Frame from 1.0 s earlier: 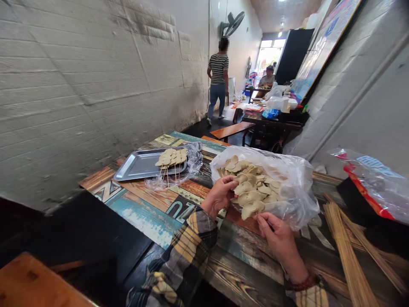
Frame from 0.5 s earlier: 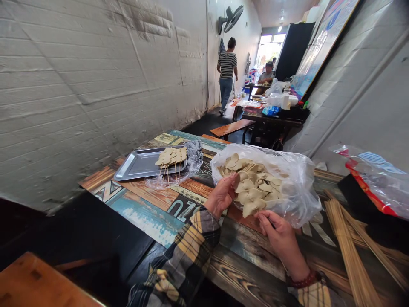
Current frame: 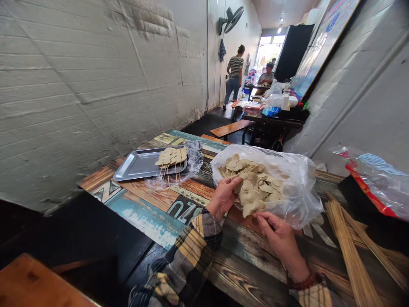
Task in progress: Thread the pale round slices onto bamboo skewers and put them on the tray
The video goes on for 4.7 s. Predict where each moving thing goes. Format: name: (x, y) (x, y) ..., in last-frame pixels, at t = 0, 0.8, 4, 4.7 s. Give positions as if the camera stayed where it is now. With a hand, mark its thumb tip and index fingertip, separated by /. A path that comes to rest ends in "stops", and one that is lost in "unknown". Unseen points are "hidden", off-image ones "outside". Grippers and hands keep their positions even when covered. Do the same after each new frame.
bamboo skewer loaded with pale slices: (250, 200) (251, 199) (156, 157) (156, 157)
right hand: (258, 217)/(253, 218) (259, 216)/(254, 217) (223, 201)/(220, 202) (373, 288)/(371, 289)

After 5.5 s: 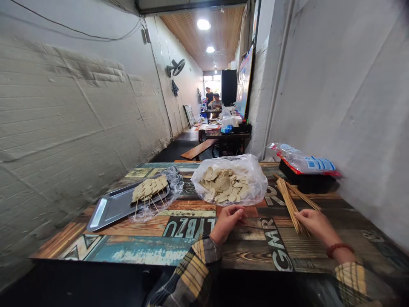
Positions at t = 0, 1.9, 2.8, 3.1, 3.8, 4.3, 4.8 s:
single bamboo skewer: hidden (260, 214) (222, 210) (232, 188) (237, 192) (238, 189) (228, 198)
bundle of bamboo skewers: hidden (288, 204) (301, 205) stops
left hand: (245, 210)/(245, 211) (245, 224)/(242, 231) (216, 195)/(212, 205) (225, 185)/(224, 188) stops

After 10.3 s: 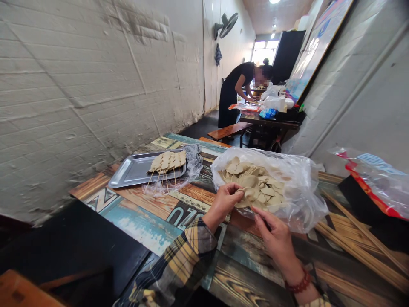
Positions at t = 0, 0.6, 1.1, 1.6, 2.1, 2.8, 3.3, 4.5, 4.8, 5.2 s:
single bamboo skewer: (250, 206) (252, 206) (248, 208) (252, 208) (260, 200) (263, 199) (266, 195) (247, 209) (250, 209) (250, 207)
pale round slice: (247, 194) (251, 198) (245, 200) (256, 202) (267, 198) (267, 197) (270, 194) (250, 209) (252, 208) (252, 206)
pale round slice: hidden hidden hidden hidden hidden hidden (250, 181) (238, 187) stops
left hand: (245, 192)/(244, 195) (252, 197)/(248, 200) (248, 188)/(244, 196) (257, 196)/(250, 206) (239, 183)/(241, 185) (248, 184)/(246, 181) (249, 183)/(250, 181) (242, 189)/(240, 181) (240, 186)/(237, 183) (237, 185)/(235, 181)
right hand: (256, 217)/(250, 209) (257, 213)/(251, 211) (253, 213)/(248, 215) (255, 213)/(251, 218) (271, 207)/(266, 207) (272, 206)/(266, 207) (276, 205)/(269, 206) (257, 221)/(253, 220) (259, 219)/(254, 219) (260, 217)/(255, 217)

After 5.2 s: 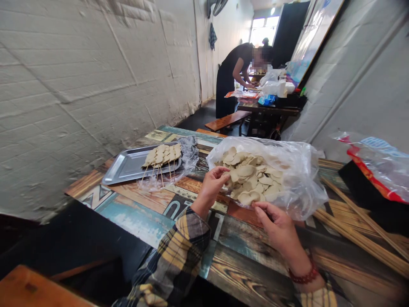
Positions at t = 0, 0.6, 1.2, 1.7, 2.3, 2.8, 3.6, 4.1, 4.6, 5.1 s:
single bamboo skewer: (247, 198) (255, 190) (258, 191) (246, 198) stops
pale round slice: (249, 197) (259, 190) (261, 188) (248, 198) stops
pale round slice: hidden hidden (246, 169) (241, 173) (238, 173) (239, 175) (238, 174) (242, 176) stops
left hand: (232, 176)/(231, 173) (242, 175)/(239, 171) (242, 174)/(240, 173) (238, 175)/(235, 173) (240, 176)/(233, 173) (242, 177)/(235, 175) (242, 177)/(234, 176) (244, 180)/(238, 178) (243, 179)/(239, 181) (239, 178)/(238, 180)
right hand: (256, 208)/(251, 208) (266, 198)/(261, 199) (268, 199)/(261, 199) (256, 209)/(251, 208) stops

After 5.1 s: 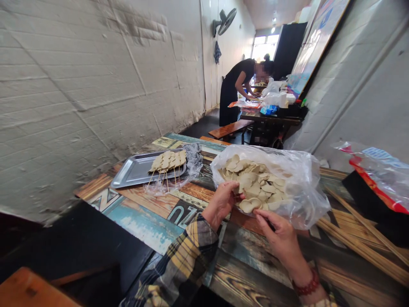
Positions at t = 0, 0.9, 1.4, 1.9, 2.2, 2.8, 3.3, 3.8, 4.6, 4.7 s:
pale round slice: (250, 205) (252, 204) (252, 203) (252, 202) (252, 202) (252, 202) (256, 204) stops
pale round slice: (243, 184) (250, 186) (251, 188) (253, 188) (253, 188) (250, 189) (252, 194) (253, 195) (256, 195) (256, 191)
left hand: (242, 185)/(241, 186) (244, 186)/(245, 188) (244, 187)/(246, 189) (248, 187)/(249, 189) (249, 187)/(248, 187) (246, 185)/(243, 190) (251, 189)/(247, 193) (253, 192)/(249, 195) (255, 192)/(253, 195) (252, 188)/(252, 189)

